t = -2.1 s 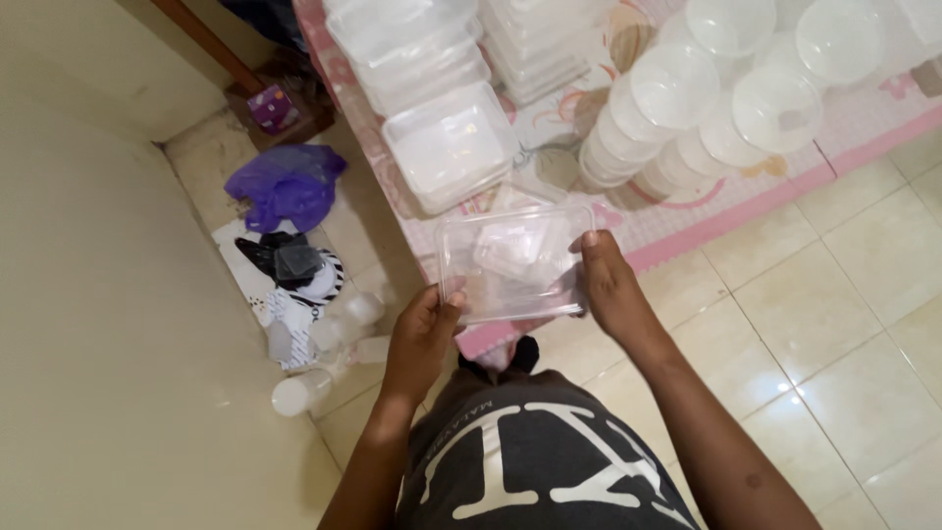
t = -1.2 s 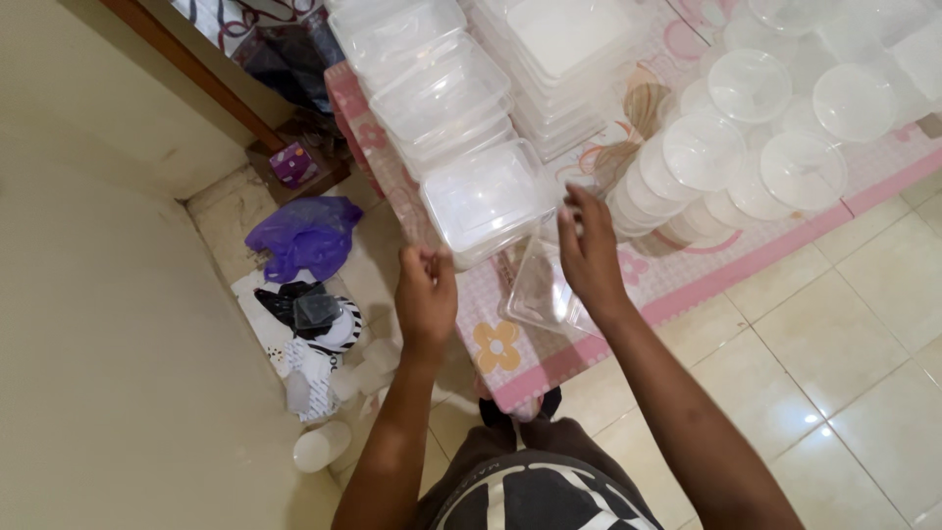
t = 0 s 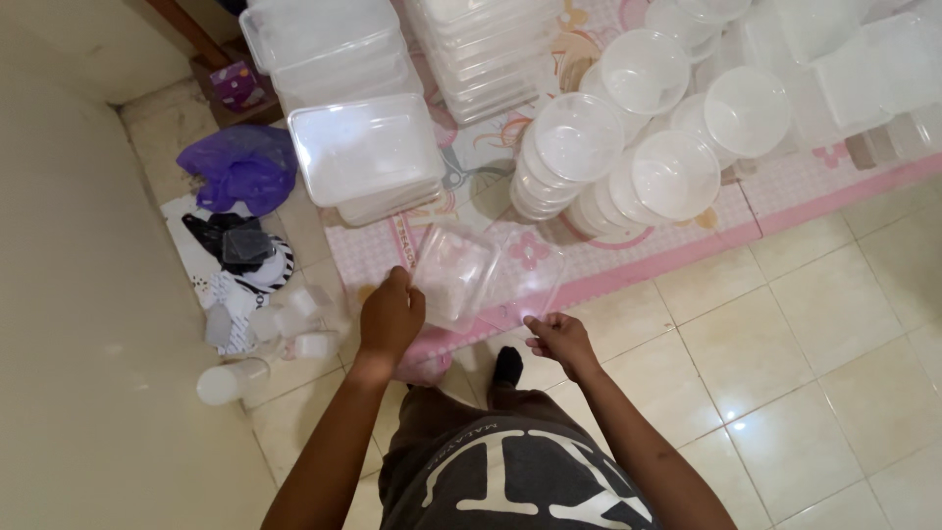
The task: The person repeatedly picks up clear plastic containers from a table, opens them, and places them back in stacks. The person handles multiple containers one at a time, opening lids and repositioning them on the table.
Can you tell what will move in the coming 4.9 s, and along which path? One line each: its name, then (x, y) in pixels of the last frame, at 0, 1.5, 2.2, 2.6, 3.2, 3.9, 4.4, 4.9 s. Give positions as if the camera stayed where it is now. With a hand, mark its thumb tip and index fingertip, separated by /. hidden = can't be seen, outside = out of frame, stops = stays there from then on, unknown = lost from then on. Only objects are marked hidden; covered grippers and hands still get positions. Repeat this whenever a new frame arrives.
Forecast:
large clear rectangular container: (453, 275) (469, 266) (463, 269) (466, 275) (482, 328) (443, 303) (376, 227) (331, 159)
large clear rectangular lid: (523, 275) (435, 287) (429, 288) (436, 287) (473, 311) (435, 298) (367, 221) (324, 150)
left hand: (413, 289)/(407, 287) (501, 371)/(449, 302) (471, 345)/(441, 300) (486, 363)/(440, 301) (440, 381)/(425, 300) (389, 349)/(369, 295) (319, 281)/(321, 264) (284, 202)/(282, 190)
right hand: (529, 318)/(540, 327) (507, 296)/(492, 259) (502, 299)/(483, 264) (516, 293)/(481, 271) (554, 263)/(512, 219) (497, 213)/(471, 225) (448, 183)/(439, 161) (385, 114)/(385, 98)

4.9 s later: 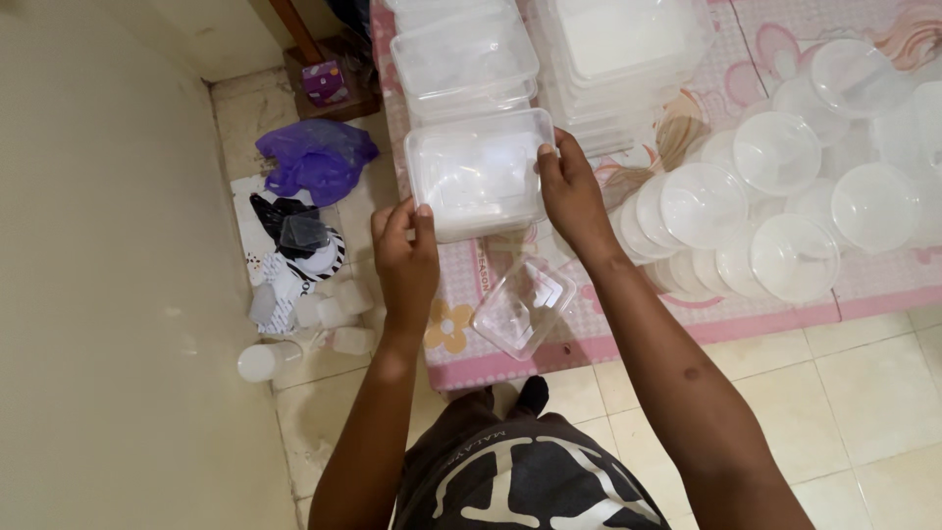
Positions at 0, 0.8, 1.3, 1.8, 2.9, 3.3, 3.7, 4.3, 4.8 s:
large clear rectangular container: (480, 177) (478, 181) (494, 198) stops
large clear rectangular lid: (480, 168) (478, 173) (493, 192) stops
small clear rectangular container: (523, 306) (523, 306) (526, 324) (521, 343) (498, 311) (481, 303) stops
left hand: (427, 207)/(422, 194) (413, 208)/(402, 198) (457, 308)/(442, 298) (466, 334)/(461, 334) (465, 341)/(441, 310) (449, 381)/(434, 350) (457, 409)/(441, 376) (448, 406)/(435, 376) (278, 369)/(280, 369)
right hand: (544, 148)/(540, 132) (560, 169)/(572, 152) (559, 314)/(571, 279) (563, 337)/(567, 335) (550, 337)/(555, 313) (570, 370)/(576, 342) (568, 383)/(572, 352) (544, 406)/(544, 369) (273, 401)/(266, 383)

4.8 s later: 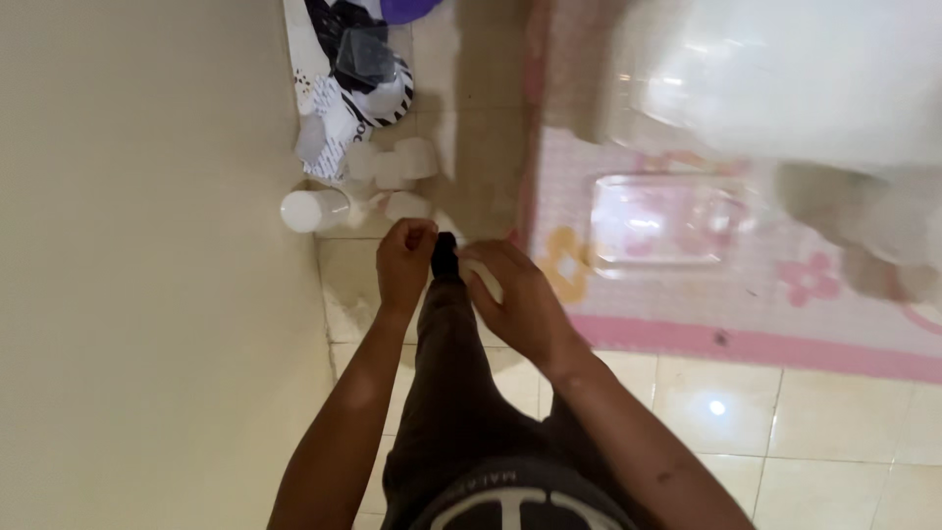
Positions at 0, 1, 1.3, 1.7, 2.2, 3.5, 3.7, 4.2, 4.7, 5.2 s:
small clear rectangular lid: (367, 56) (367, 56) (403, 86) (409, 93) (461, 273) (645, 264) (637, 258) (651, 252) (700, 279) (732, 291)
left hand: (432, 230)/(430, 229) (389, 132)/(378, 118) (381, 104)/(358, 88) (379, 108)/(362, 96) (405, 280)/(400, 271) (580, 305)/(556, 293) (574, 292)/(554, 284) (565, 261)/(557, 240) (611, 300)/(616, 222) (648, 336)/(623, 227)
right hand: (470, 273)/(462, 250) (452, 119)/(457, 105) (431, 91)/(448, 72) (439, 99)/(447, 79) (490, 270)/(502, 231) (764, 250)/(785, 220) (753, 240)/(769, 213) (752, 245)/(772, 203) (691, 308)/(810, 222) (673, 343)/(800, 220)

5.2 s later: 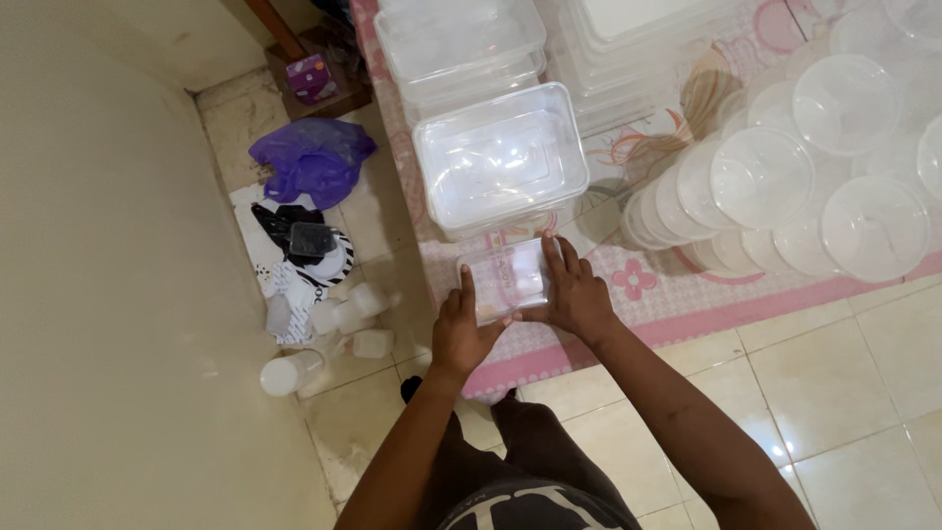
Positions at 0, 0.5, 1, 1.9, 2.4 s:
small clear rectangular lid: (506, 278) (519, 279) (523, 300) stops
left hand: (510, 326)/(462, 266) (515, 314)/(466, 261) (464, 434)/(441, 395) (445, 439)/(415, 380) (529, 403)/(475, 299)
right hand: (519, 323)/(551, 234) (521, 312)/(558, 253) (568, 395)/(603, 339) (735, 446)/(732, 381) outside

